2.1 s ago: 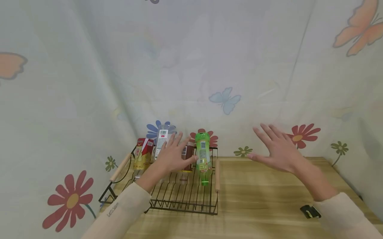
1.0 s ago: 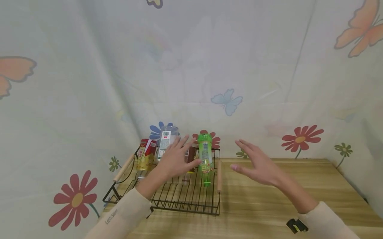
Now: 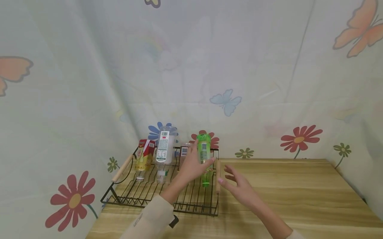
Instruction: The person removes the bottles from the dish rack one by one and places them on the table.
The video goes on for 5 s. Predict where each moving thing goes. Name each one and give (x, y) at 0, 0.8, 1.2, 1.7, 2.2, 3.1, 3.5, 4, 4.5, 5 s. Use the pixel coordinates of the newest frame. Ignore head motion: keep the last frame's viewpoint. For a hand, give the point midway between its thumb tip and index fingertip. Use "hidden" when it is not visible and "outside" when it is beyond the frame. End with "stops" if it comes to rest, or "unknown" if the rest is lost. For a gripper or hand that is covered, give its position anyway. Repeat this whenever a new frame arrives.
green plastic bottle: (205, 157) (205, 156) (206, 156) (210, 157) (210, 157) (210, 156) (209, 154) (212, 151) (218, 149) (229, 158)
left hand: (202, 147) (204, 150) (204, 151) (206, 155) (206, 156) (206, 156) (205, 157) (206, 154) (209, 153) (216, 158)
right hand: (217, 169) (212, 178) (213, 177) (213, 177) (213, 176) (213, 176) (216, 177) (237, 166) (243, 150) (232, 153)

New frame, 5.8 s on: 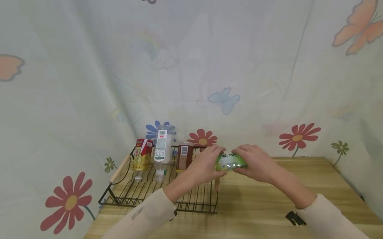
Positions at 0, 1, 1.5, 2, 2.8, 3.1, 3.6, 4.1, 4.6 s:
green plastic bottle: (228, 162) (228, 162) (228, 161) (240, 153) (270, 137) (287, 131) (311, 135) (323, 142) (328, 152)
left hand: (222, 161) (222, 162) (216, 158) (195, 147) (185, 151) (185, 152) (182, 155) (179, 154) (179, 155)
right hand: (229, 162) (226, 162) (229, 160) (242, 153) (269, 140) (283, 136) (303, 137) (313, 141) (318, 147)

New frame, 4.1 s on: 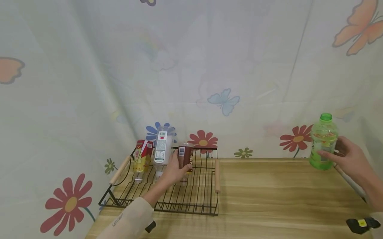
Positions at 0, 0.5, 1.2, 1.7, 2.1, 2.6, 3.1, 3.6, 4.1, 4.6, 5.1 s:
green plastic bottle: (324, 143) (329, 153) (331, 162) stops
brown-labeled bottle: (185, 161) (185, 162) (184, 162) (184, 161) (184, 162) (184, 162) (186, 158) (190, 151) (203, 155) (213, 157) (218, 159)
left hand: (180, 155) (180, 156) (180, 156) (180, 157) (180, 157) (180, 158) (183, 154) (188, 152) (200, 156) (210, 157) (215, 159)
right hand: (314, 142) (319, 147) (326, 159) (325, 160) (326, 162) (331, 160) (343, 149) (316, 137) (256, 148) (225, 154) (220, 159)

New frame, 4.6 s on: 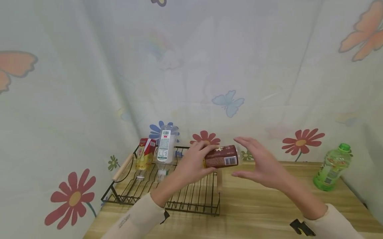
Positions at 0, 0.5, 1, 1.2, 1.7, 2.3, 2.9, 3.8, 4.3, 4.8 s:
brown-labeled bottle: (218, 157) (222, 160) (223, 162) (223, 162) (224, 164) (227, 161) (244, 149) (283, 140) (295, 144) (301, 152)
left hand: (213, 157) (218, 160) (220, 161) (220, 162) (220, 163) (219, 160) (201, 151) (175, 140) (164, 143) (163, 148)
right hand: (228, 155) (223, 160) (223, 161) (223, 161) (224, 163) (229, 160) (245, 151) (275, 143) (287, 145) (294, 152)

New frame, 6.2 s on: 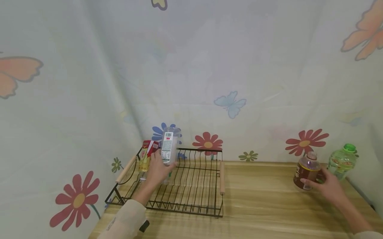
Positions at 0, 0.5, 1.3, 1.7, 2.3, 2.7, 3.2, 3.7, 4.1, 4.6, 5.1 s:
clear bottle with white label: (169, 153) (168, 153) (169, 150) (174, 148) (185, 152) (198, 159) (216, 168) (228, 173) (232, 175) stops
left hand: (166, 155) (166, 155) (165, 152) (168, 151) (177, 155) (188, 159) (205, 166) (215, 171) (220, 173) stops
right hand: (301, 170) (302, 172) (302, 172) (306, 173) (318, 168) (304, 166) (261, 170) (238, 173) (233, 174) stops

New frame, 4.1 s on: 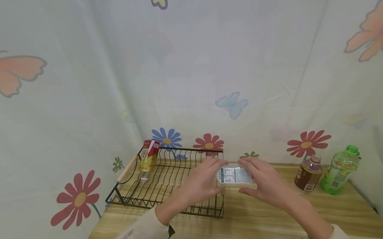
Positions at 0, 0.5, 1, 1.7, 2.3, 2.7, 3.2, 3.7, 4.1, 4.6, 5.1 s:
clear bottle with white label: (232, 175) (233, 175) (234, 175) (235, 175) (250, 158) (264, 150) (278, 146) (283, 150) (284, 155) (283, 163) (283, 165)
left hand: (221, 174) (223, 174) (223, 173) (220, 172) (187, 152) (168, 144) (151, 140) (145, 148) (144, 152) (145, 154) (146, 157)
right hand: (234, 175) (233, 175) (234, 176) (236, 172) (255, 161) (264, 155) (274, 151) (278, 153) (280, 158) (277, 163) (277, 167)

